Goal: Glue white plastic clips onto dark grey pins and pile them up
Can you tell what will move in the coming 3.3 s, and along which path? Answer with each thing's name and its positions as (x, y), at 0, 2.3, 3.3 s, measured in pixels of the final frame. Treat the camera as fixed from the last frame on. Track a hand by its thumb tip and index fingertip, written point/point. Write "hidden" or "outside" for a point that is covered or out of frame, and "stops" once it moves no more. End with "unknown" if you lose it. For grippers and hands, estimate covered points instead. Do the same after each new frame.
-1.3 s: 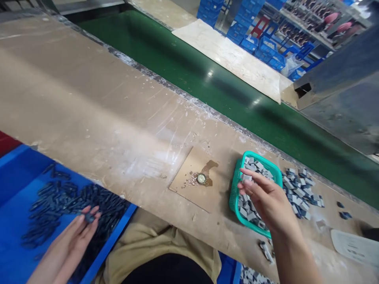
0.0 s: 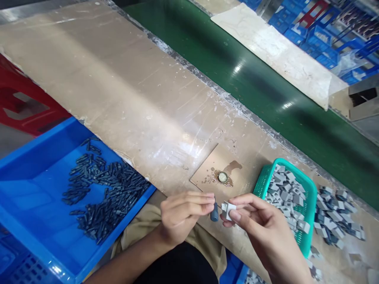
white plastic clip: hidden (277, 185) (234, 194)
right hand: (228, 214)/(228, 207) (275, 185)/(272, 177) (232, 200)/(234, 190)

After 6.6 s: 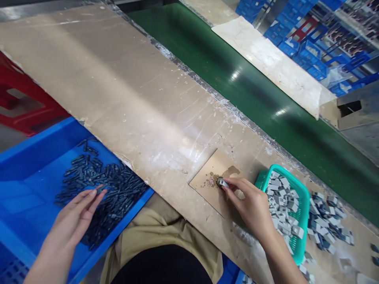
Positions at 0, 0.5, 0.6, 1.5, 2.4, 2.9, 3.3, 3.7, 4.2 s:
white plastic clip: (222, 182) (234, 201) (228, 208) (226, 228) (336, 217) hidden hidden hidden hidden
dark grey pin: (99, 190) (184, 194) (198, 195) (217, 232) (331, 219) hidden hidden hidden hidden
white plastic clip: hidden hidden hidden hidden hidden hidden (280, 202) (229, 184) (230, 189)
dark grey pin: hidden hidden hidden hidden hidden hidden hidden (141, 200) (190, 203)
left hand: (105, 182)/(104, 187) (186, 198)/(191, 195) (199, 198)/(202, 196) (213, 228)/(219, 227) unknown
right hand: (226, 187)/(224, 181) (234, 206)/(234, 198) (228, 214)/(230, 204) (223, 229)/(224, 229) (334, 212)/(337, 215) (281, 194)/(282, 199) (278, 205)/(278, 194) (231, 187)/(229, 177) (229, 193)/(229, 185)

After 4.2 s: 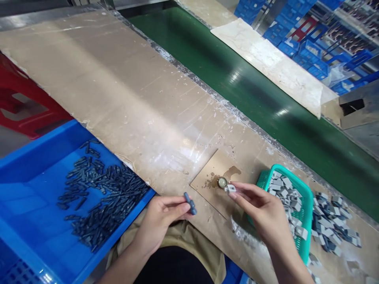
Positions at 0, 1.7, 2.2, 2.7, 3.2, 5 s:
white plastic clip: hidden hidden (287, 187) (301, 189) (236, 184) (334, 221)
dark grey pin: hidden hidden hidden hidden (162, 201) (329, 222)
right hand: (230, 193)/(229, 185) (277, 196)/(275, 191) (285, 191)/(287, 183) (306, 194)/(291, 180) (240, 188)/(233, 180) (338, 217)/(340, 219)

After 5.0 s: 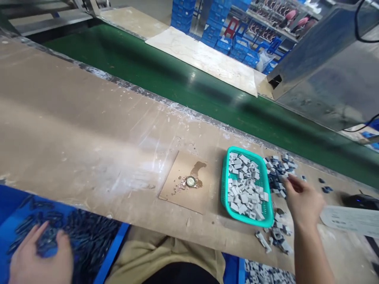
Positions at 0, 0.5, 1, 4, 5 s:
white plastic clip: hidden hidden hidden (245, 174) (189, 186)
right hand: (284, 176)/(287, 176) (234, 182)/(225, 182) (234, 182)/(230, 176) (246, 175)/(244, 173) (188, 189)/(187, 184)

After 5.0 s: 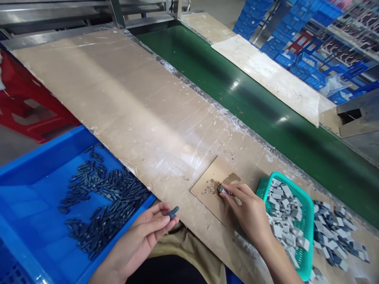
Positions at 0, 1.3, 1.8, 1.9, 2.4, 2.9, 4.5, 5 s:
white plastic clip: (224, 190) (336, 218) hidden hidden hidden hidden hidden hidden
dark grey pin: (172, 214) (327, 213) hidden hidden hidden hidden hidden hidden
white plastic clip: hidden hidden (270, 214) (269, 212) (237, 191) (235, 194) hidden hidden
dark grey pin: hidden hidden hidden hidden (98, 208) (152, 220) hidden hidden
right hand: (224, 192)/(221, 187) (334, 215)/(343, 219) (269, 215)/(264, 210) (274, 215)/(267, 207) (239, 196)/(235, 189) (236, 200)/(235, 194) (267, 221)/(262, 212) (277, 216)/(277, 211)

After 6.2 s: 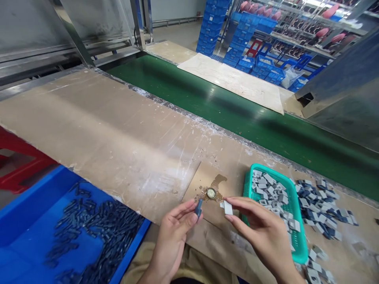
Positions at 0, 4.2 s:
right hand: (228, 215)/(227, 202) (267, 194)/(264, 185)

